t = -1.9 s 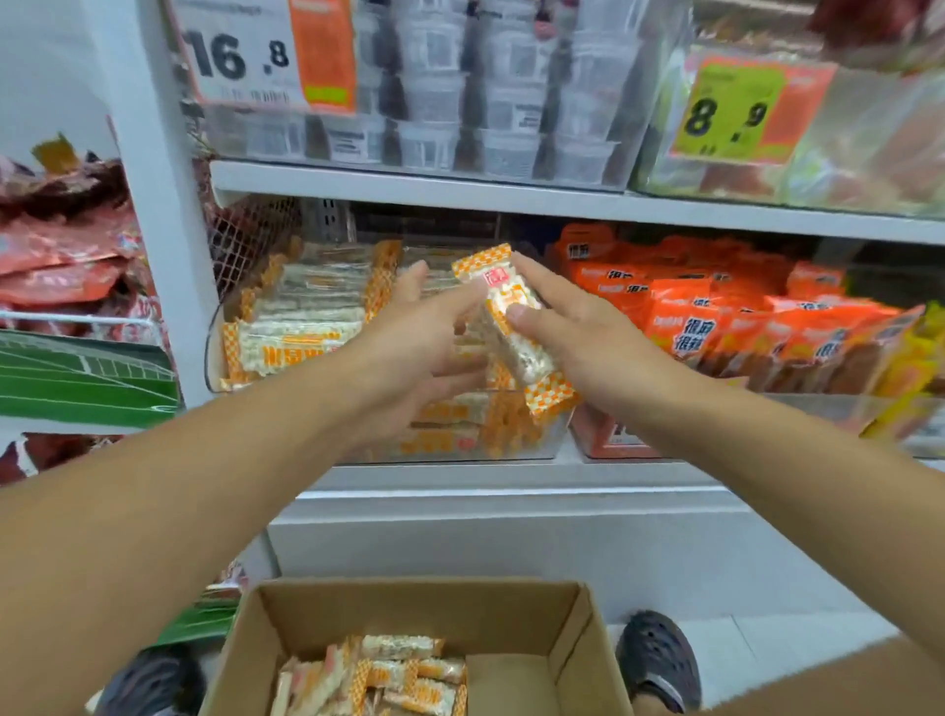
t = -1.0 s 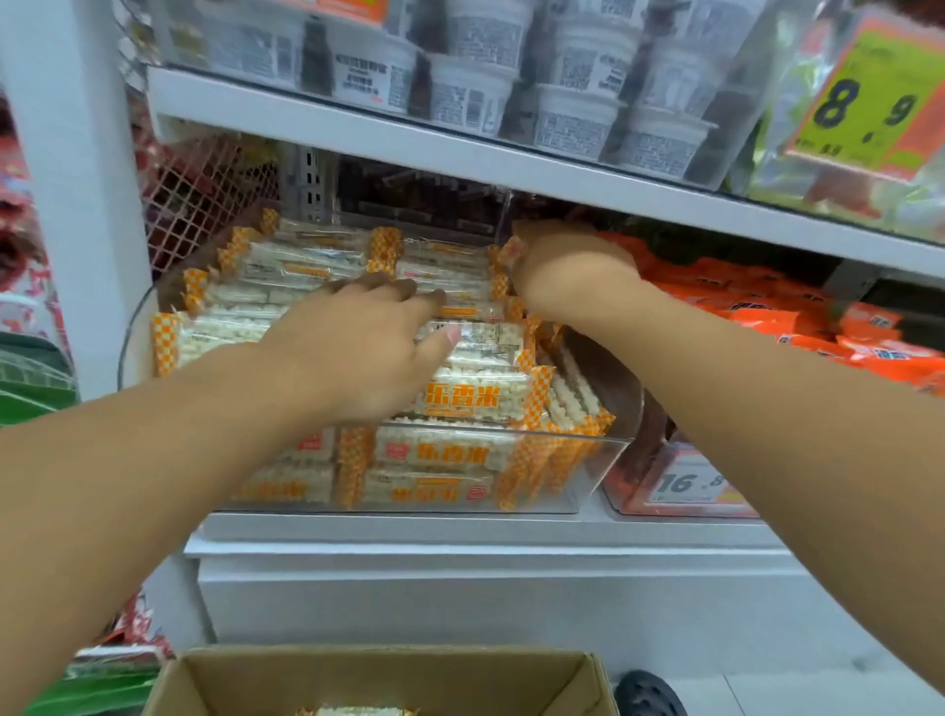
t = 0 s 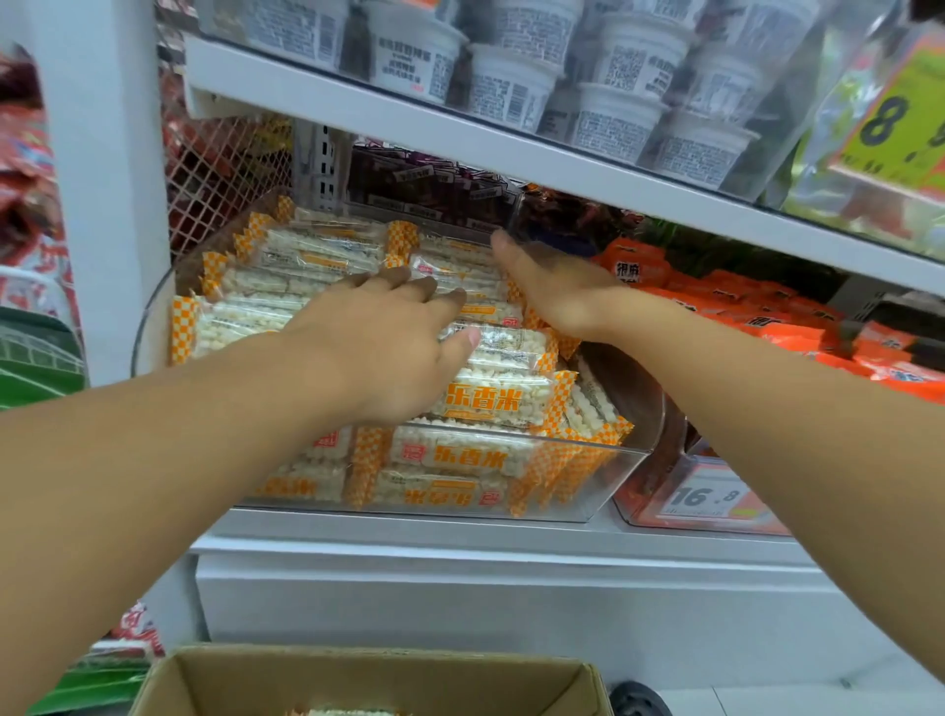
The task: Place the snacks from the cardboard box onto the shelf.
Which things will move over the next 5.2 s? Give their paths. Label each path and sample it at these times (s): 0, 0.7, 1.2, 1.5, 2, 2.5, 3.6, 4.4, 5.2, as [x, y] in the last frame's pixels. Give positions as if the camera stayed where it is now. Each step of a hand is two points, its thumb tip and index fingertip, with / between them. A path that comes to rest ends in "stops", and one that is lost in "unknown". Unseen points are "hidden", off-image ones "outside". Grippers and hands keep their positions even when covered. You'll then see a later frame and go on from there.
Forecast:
bunch of orange-and-white rice snack bars: [546, 328] [565, 300] [578, 279] [605, 298] stops
left hand: [477, 324]/[463, 281] [477, 325]/[463, 290] [479, 323]/[465, 285] [480, 327]/[464, 297] [439, 660]/[428, 595] outside outside outside outside
right hand: [493, 228]/[510, 245] [489, 246]/[490, 240] [493, 251]/[500, 249] [474, 289]/[504, 283] outside outside outside outside outside

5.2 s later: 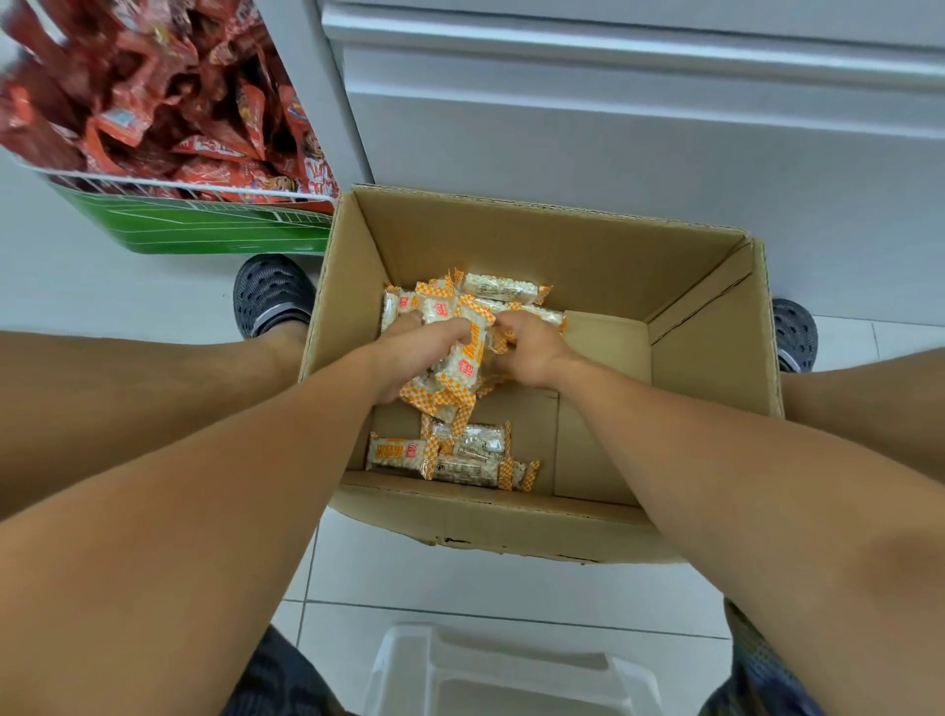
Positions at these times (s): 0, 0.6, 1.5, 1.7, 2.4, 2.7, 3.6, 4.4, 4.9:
bunch of orange-and-white rice snack bars: [459, 354] [505, 340] outside outside hidden outside hidden hidden hidden
left hand: [470, 333]/[426, 313] [500, 320]/[456, 316] unknown
right hand: [483, 367]/[488, 333] [592, 340]/[572, 347] unknown

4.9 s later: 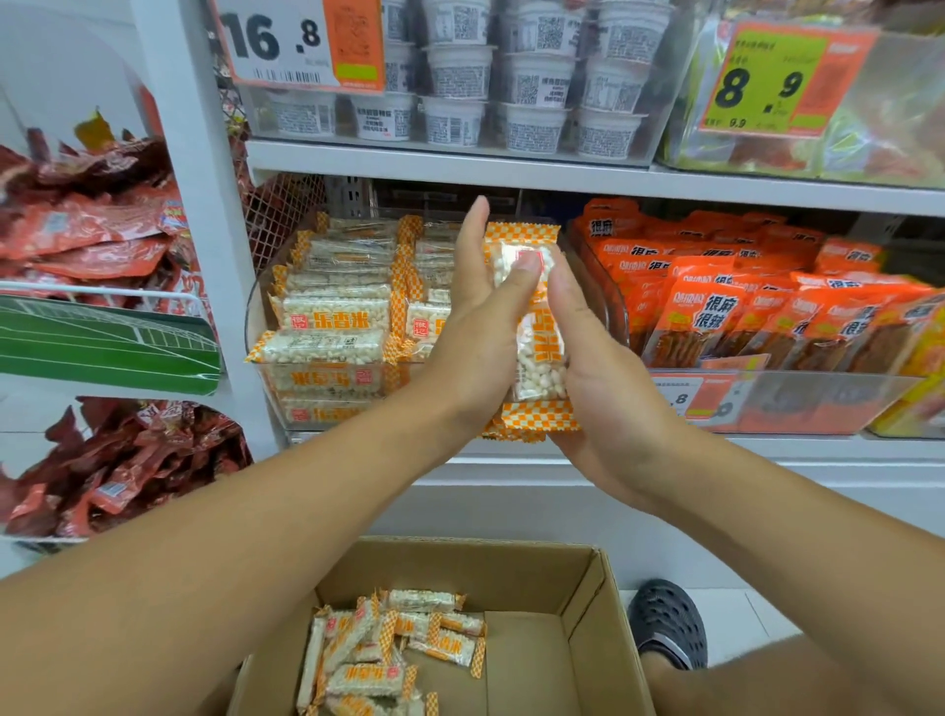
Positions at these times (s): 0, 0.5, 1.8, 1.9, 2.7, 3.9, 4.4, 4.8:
bunch of orange-and-white rice snack bars: [533, 331] [516, 323] [506, 263] [528, 264] [521, 279] [541, 336] hidden hidden
left hand: [529, 256]/[490, 197] [502, 240]/[496, 184] [449, 332]/[450, 316] [435, 315]/[454, 305] [488, 336]/[493, 275] [489, 338]/[481, 285] [486, 339]/[478, 287] [491, 330]/[481, 282]

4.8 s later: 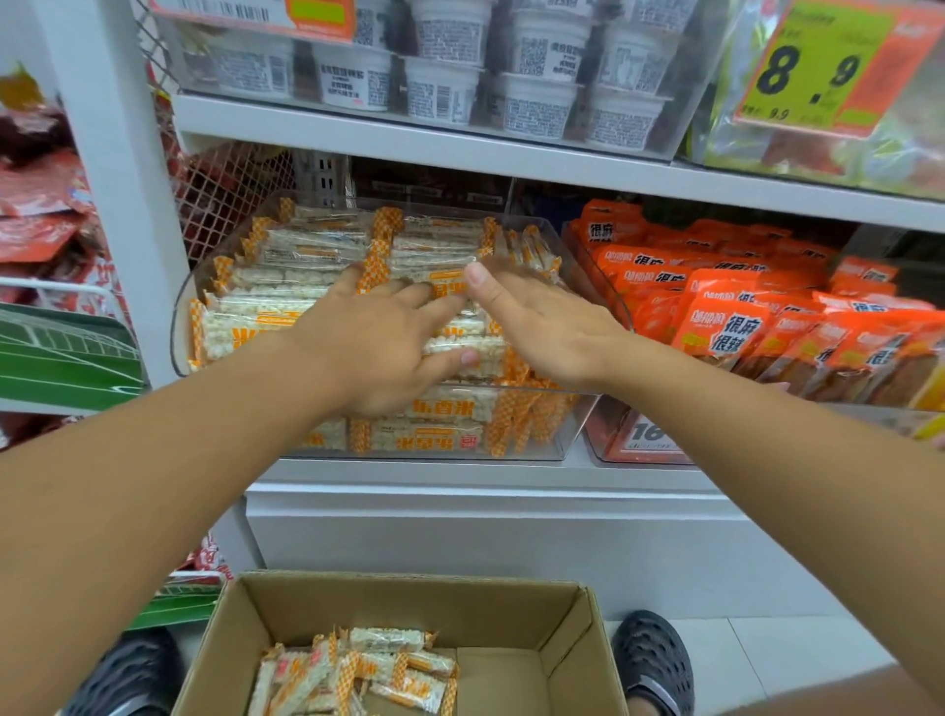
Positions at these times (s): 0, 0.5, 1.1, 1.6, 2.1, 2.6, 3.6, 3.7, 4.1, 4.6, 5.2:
left hand: [478, 346]/[467, 287] [455, 349]/[440, 287] [416, 357]/[386, 250] [416, 358]/[404, 278] [415, 348]/[389, 257] [387, 345]/[367, 224] [429, 362]/[413, 298] [432, 364]/[414, 305] [421, 356]/[410, 291] [428, 334]/[414, 270] [370, 346]/[320, 260]
right hand: [467, 268]/[476, 261] [448, 306]/[492, 299] [427, 340]/[456, 269] [426, 367]/[456, 294] [434, 356]/[448, 269] [447, 319]/[448, 255] [455, 289]/[483, 316] [454, 299]/[465, 313] [459, 299]/[467, 293] [431, 344]/[433, 271] [396, 353]/[433, 265]

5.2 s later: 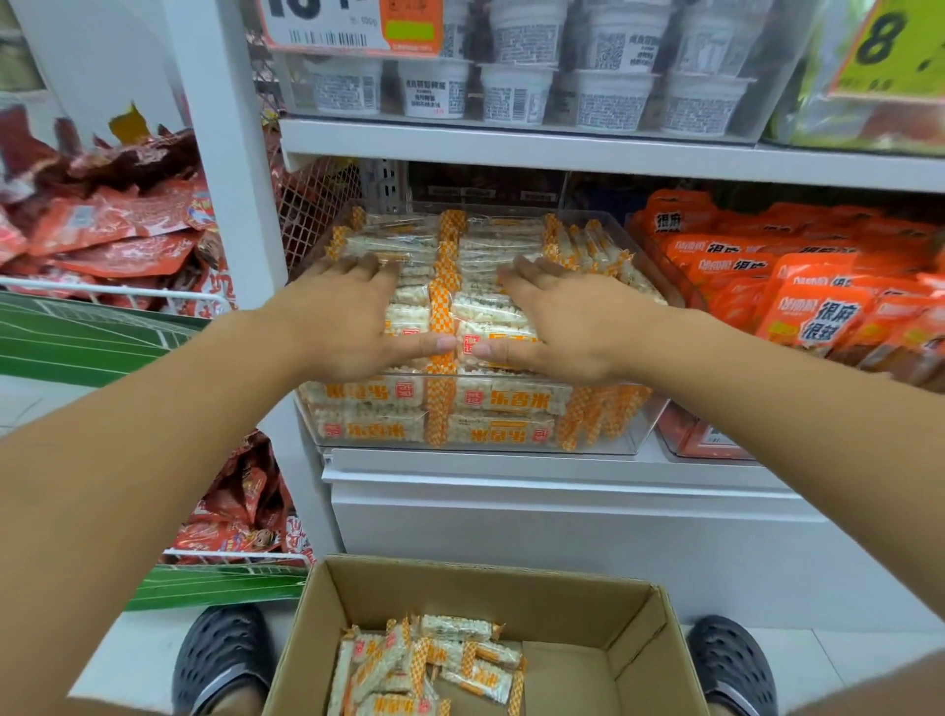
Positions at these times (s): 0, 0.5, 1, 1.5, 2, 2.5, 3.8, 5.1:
small stack of orange-and-white rice snack bars: hidden hidden hidden hidden outside [465, 684] [461, 230] [391, 211]
left hand: [451, 342]/[395, 263] [483, 330]/[450, 288] outside/[391, 714] outside/[386, 699] outside [512, 698]/[489, 680] [450, 257]/[412, 215] [419, 283]/[401, 272]
right hand: [475, 348]/[502, 263] [499, 306]/[520, 279] outside/[501, 689] outside/[480, 669] outside [474, 623]/[469, 640] [501, 225]/[497, 208] [409, 211]/[417, 168]

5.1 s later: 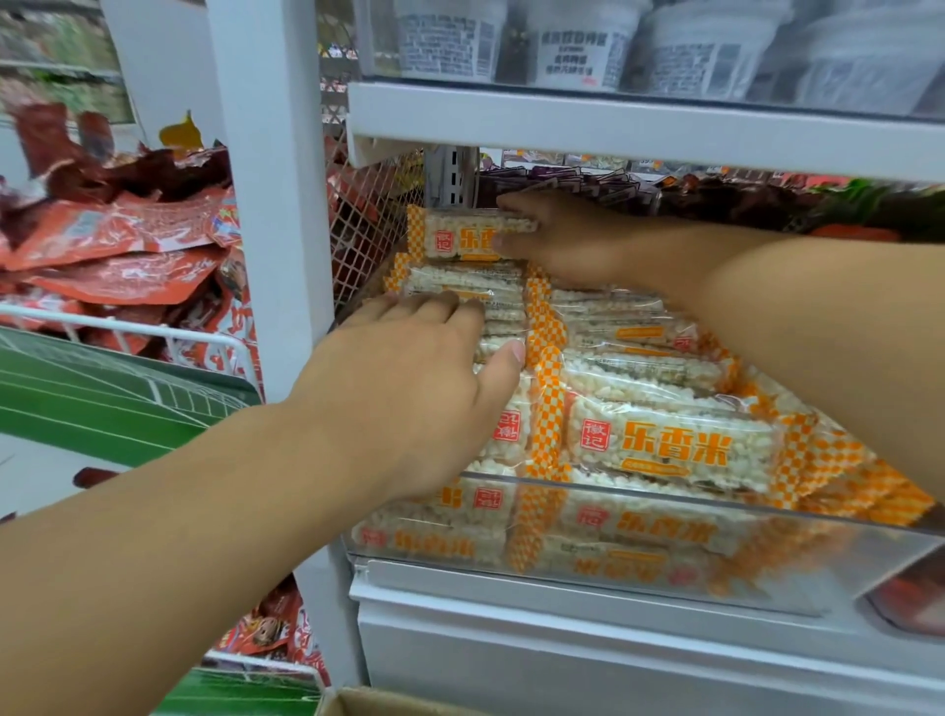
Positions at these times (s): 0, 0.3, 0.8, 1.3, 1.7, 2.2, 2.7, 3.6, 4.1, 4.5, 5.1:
small stack of orange-and-white rice snack bars: [472, 236] [475, 238] [499, 231] stops
handful of orange-and-white rice snack bars: hidden hidden hidden outside outside outside outside outside outside [668, 394] [529, 252]
left hand: [524, 337]/[483, 316] [524, 328]/[478, 331] [537, 331]/[484, 313] outside outside outside outside outside/[569, 677] [684, 630]/[676, 635] [588, 235]/[536, 286] [509, 345]/[452, 345]
right hand: [490, 238]/[501, 189] [494, 236]/[508, 172] [556, 277]/[558, 196] outside outside outside outside outside outside/[751, 578] [729, 356]/[613, 288] [516, 244]/[552, 223]

